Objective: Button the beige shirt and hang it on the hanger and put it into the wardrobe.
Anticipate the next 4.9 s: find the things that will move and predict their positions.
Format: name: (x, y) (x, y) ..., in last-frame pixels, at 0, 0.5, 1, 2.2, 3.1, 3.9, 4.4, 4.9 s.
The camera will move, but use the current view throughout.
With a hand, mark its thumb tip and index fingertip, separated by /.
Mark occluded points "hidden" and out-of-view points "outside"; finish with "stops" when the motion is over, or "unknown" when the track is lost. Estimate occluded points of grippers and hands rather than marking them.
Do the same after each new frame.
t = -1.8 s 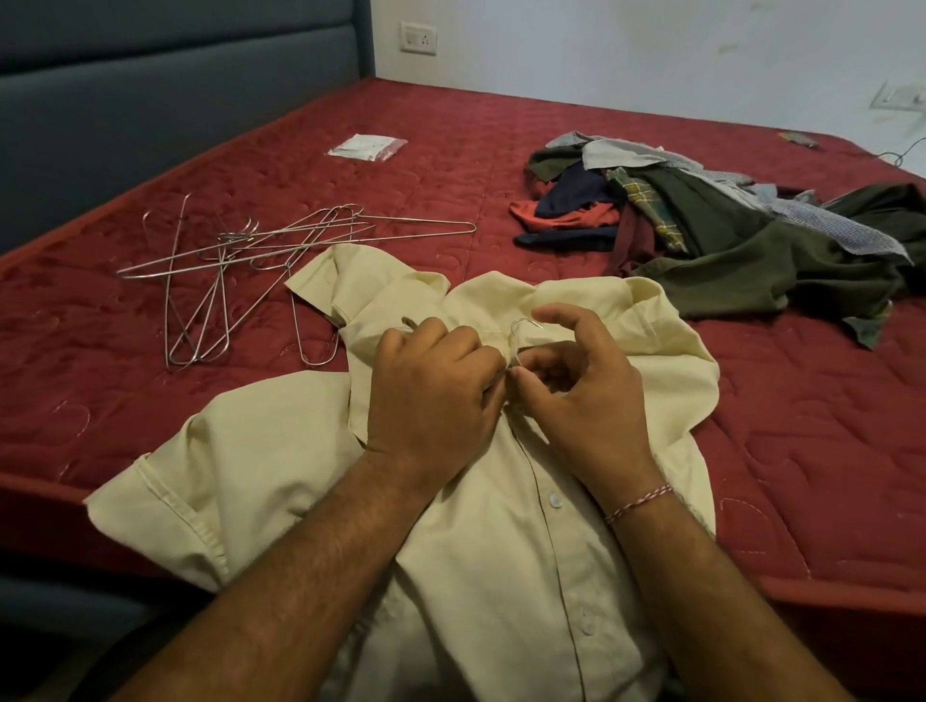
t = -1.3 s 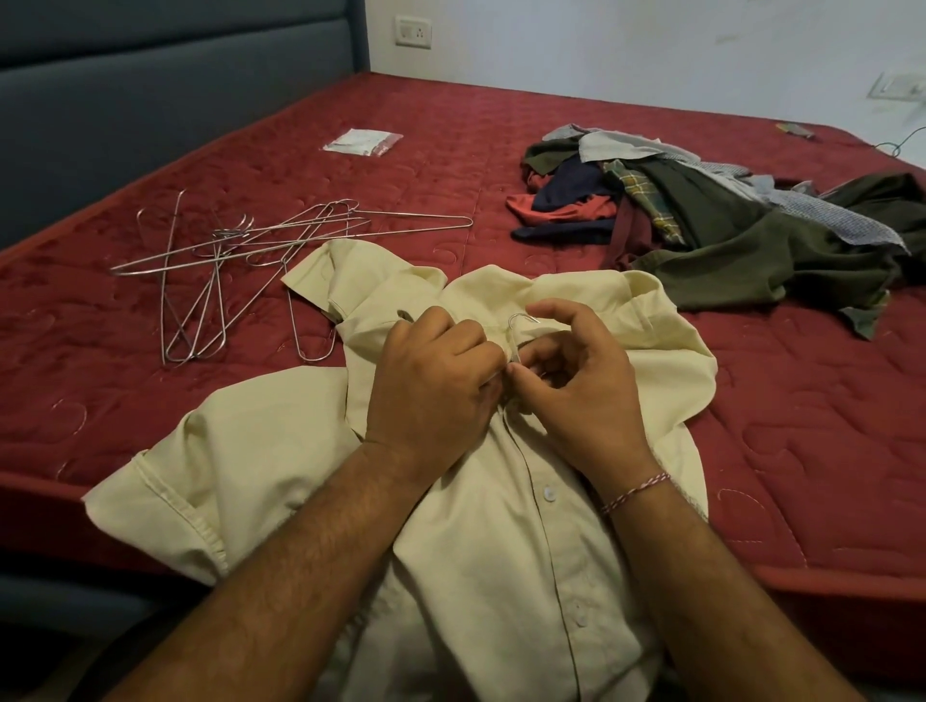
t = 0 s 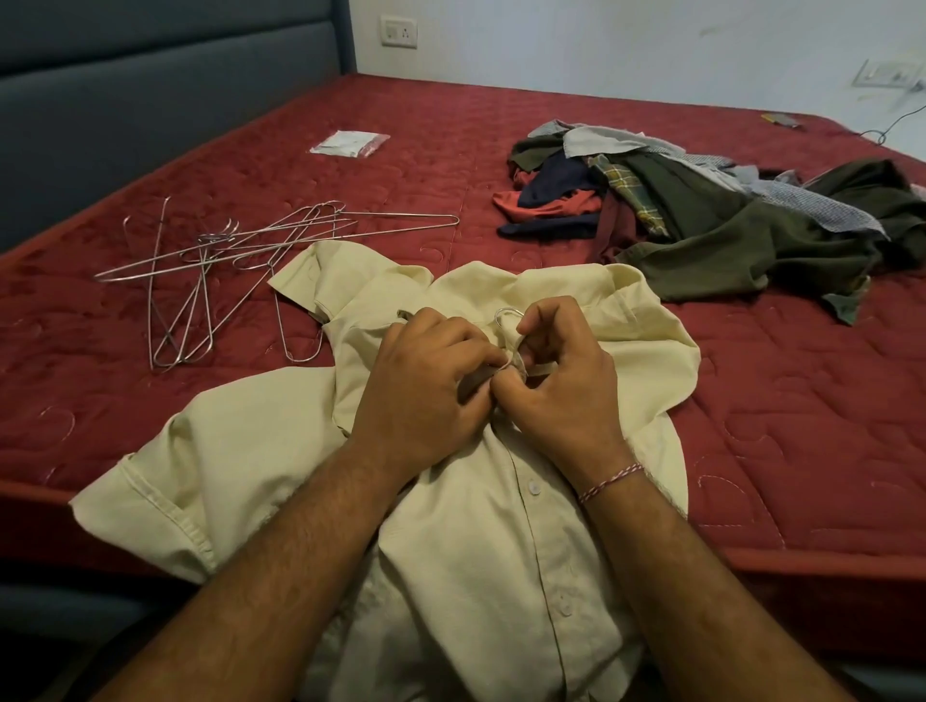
wire hanger: (518, 343) (518, 343) (518, 343) hidden (498, 333) hidden hidden hidden
left hand: (496, 374)/(496, 358) (493, 367)/(496, 353) (494, 368)/(496, 355) (484, 356)/(487, 365) (481, 366)/(482, 347) unknown
right hand: (505, 369)/(524, 333) (508, 364)/(521, 322) (510, 364)/(522, 317) (489, 358)/(511, 310) (510, 308)/(508, 308) unknown

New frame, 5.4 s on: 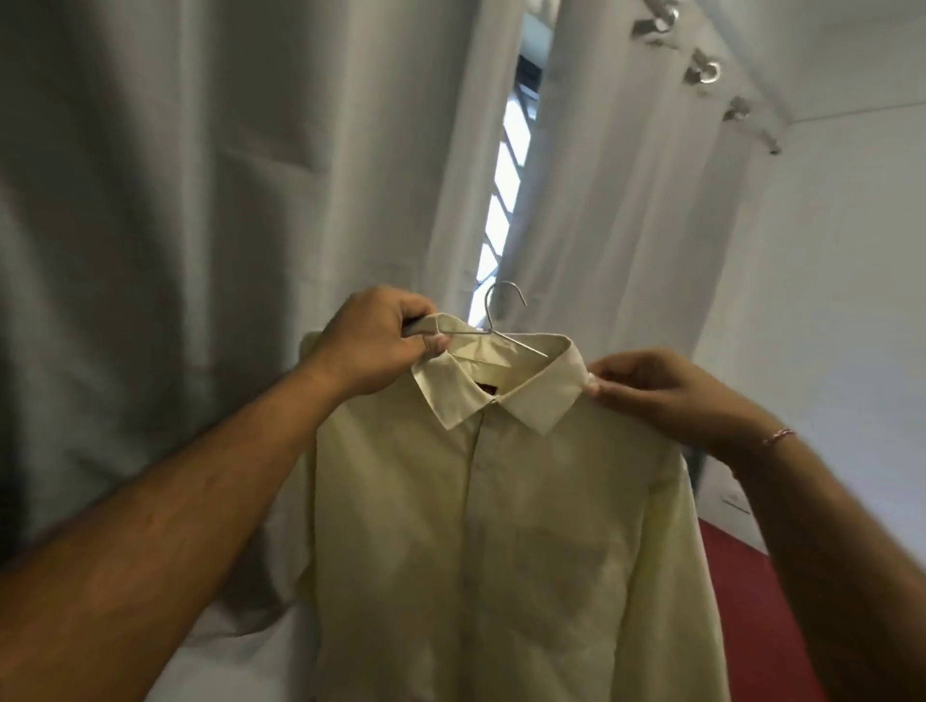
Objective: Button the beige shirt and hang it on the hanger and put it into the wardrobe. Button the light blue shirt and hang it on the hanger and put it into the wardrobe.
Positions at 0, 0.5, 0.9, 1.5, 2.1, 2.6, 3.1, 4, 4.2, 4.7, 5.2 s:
beige shirt: (485, 557) (91, 512) outside hidden hidden hidden hidden hidden hidden hidden hidden
wire hanger: (492, 331) (110, 197) outside hidden hidden hidden hidden hidden hidden hidden hidden
left hand: (447, 343)/(426, 345) (177, 309)/(157, 384) outside unknown
right hand: (588, 377)/(574, 389) (150, 338)/(128, 345) outside outside unknown

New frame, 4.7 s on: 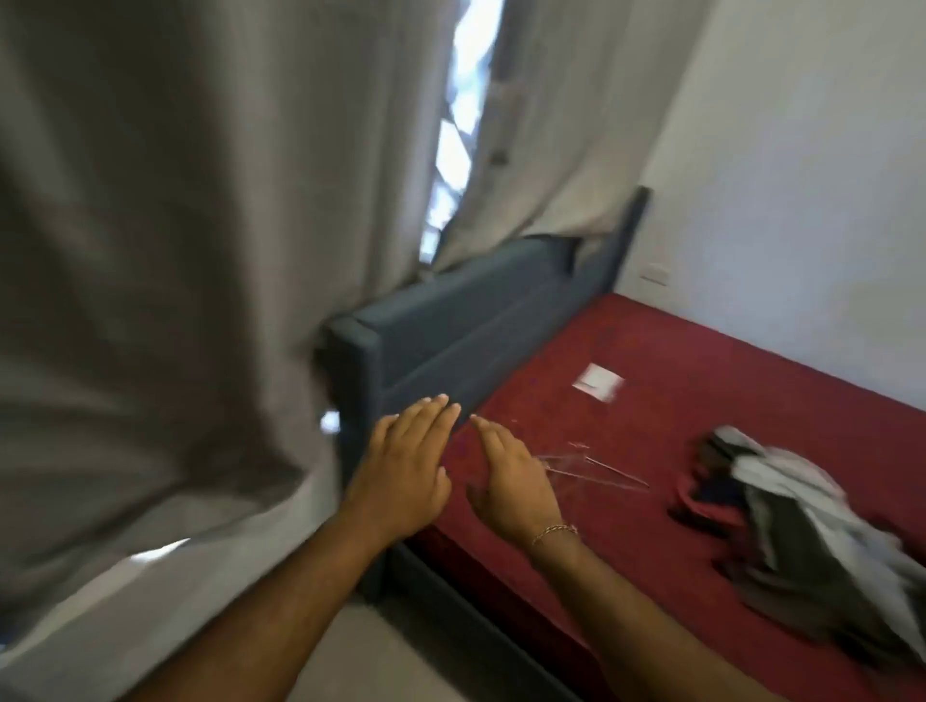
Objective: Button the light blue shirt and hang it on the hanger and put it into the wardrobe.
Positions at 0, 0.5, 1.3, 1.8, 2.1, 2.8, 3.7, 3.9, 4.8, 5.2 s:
light blue patterned shirt: (825, 514) (825, 514) (825, 514) (837, 515) (846, 505) (799, 473) (698, 476) (671, 464) (725, 439) (722, 453)
left hand: (438, 483)/(451, 411) (629, 496)/(657, 464) (774, 529)/(791, 506) (794, 543)/(802, 524) (785, 540)/(774, 527) (743, 503)/(755, 498) (672, 426)/(679, 429) (692, 388)/(703, 391) (720, 396)/(717, 380) (723, 392)/(721, 400)
right hand: (474, 482)/(472, 414) (698, 542)/(725, 506) (818, 580)/(840, 567) (869, 614)/(885, 626) (832, 586)/(845, 585) (804, 494)/(783, 499) (774, 434)/(801, 439) (721, 420)/(716, 423) (784, 392)/(751, 389) (785, 416)/(792, 424)

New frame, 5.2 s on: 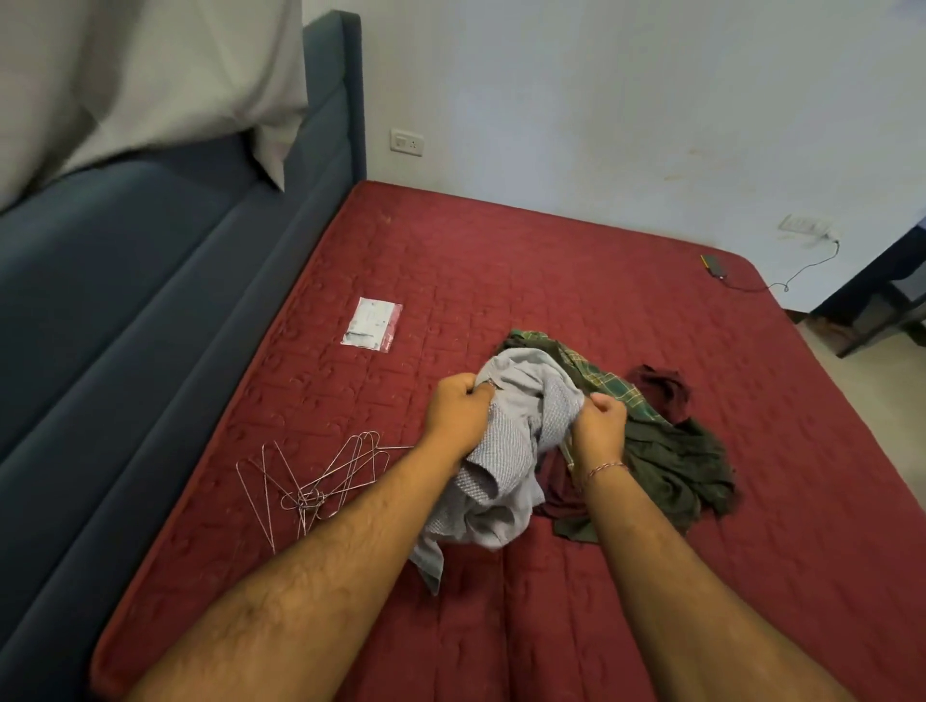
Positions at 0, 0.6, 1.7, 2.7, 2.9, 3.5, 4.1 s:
light blue patterned shirt: (506, 441) (534, 457) (538, 457) (515, 446) (517, 453) (494, 396) (424, 435)
left hand: (485, 389)/(483, 409) (525, 365)/(528, 378) (511, 400)/(523, 397) (413, 327)/(413, 315) (435, 347)/(445, 334) (402, 281)/(387, 287) (260, 325)/(248, 344)
right hand: (563, 396)/(572, 407) (592, 379)/(574, 379) (660, 380)/(654, 385) (649, 411)/(650, 399) (648, 398)/(636, 378) (662, 333)/(681, 355) (621, 397)/(650, 419)

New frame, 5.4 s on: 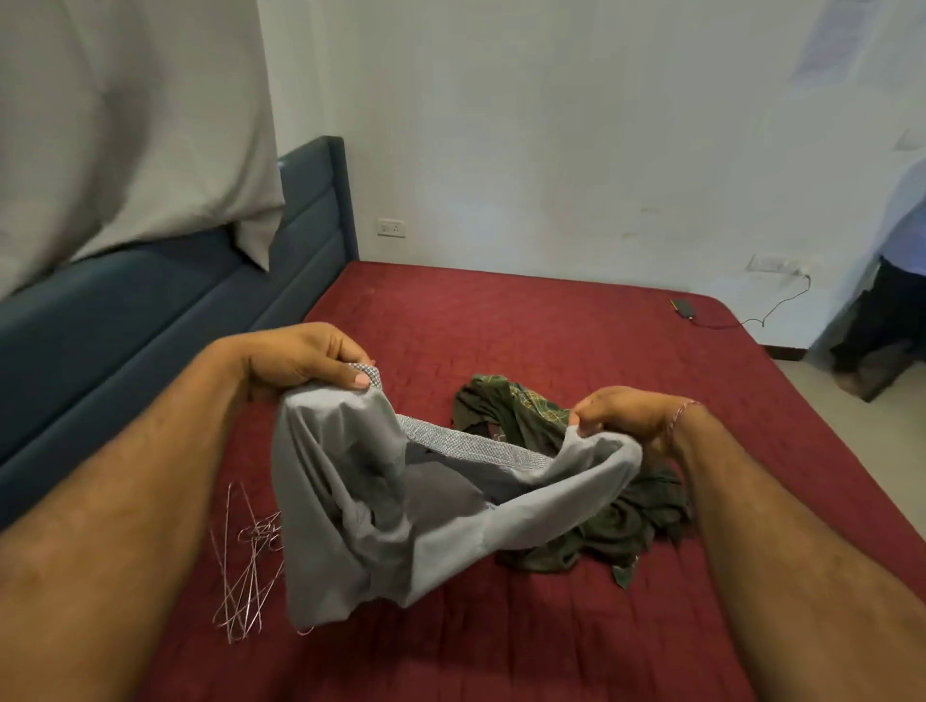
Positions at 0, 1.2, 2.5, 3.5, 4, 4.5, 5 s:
light blue patterned shirt: (420, 499) (434, 595) (422, 617) stops
left hand: (364, 386)/(369, 398) (411, 581)/(413, 577) (425, 613)/(424, 615) stops
right hand: (582, 438)/(581, 441) (477, 591)/(473, 595) (433, 616)/(436, 619) stops

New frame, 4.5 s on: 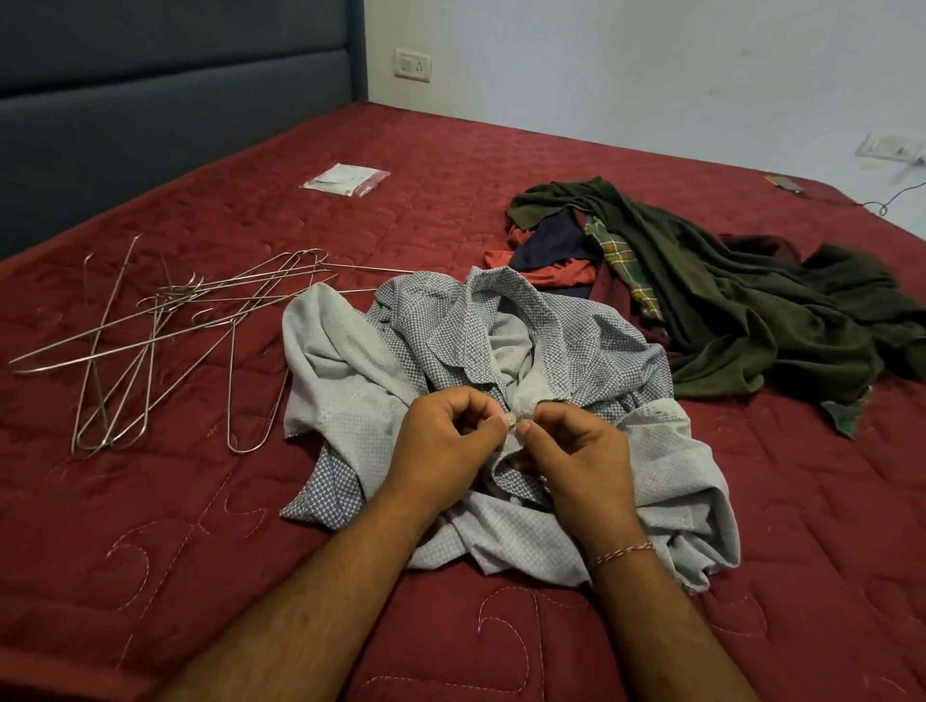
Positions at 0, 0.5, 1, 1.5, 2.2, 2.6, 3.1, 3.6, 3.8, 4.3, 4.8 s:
light blue patterned shirt: (506, 420) (508, 423) (507, 425) (508, 421) (499, 423) (499, 420) (508, 425) (507, 398) (497, 426) (493, 430) (494, 433)
left hand: (502, 419)/(504, 423) (502, 418)/(502, 422) (501, 424)/(501, 427) (503, 416)/(512, 425) (468, 381)/(476, 400) (463, 433)/(476, 421) (439, 307)/(452, 309) (483, 364)/(494, 340) (473, 471)/(483, 439) (472, 469)/(473, 442) (466, 464)/(476, 441)
right hand: (518, 427)/(522, 424) (524, 420)/(520, 418) (524, 432)/(514, 419) (505, 430)/(510, 423) (512, 426)/(526, 433) (529, 424)/(529, 424) (643, 324)/(653, 340) (543, 359)/(550, 374) (508, 464)/(520, 472) (497, 471)/(495, 470) (486, 478)/(486, 470)

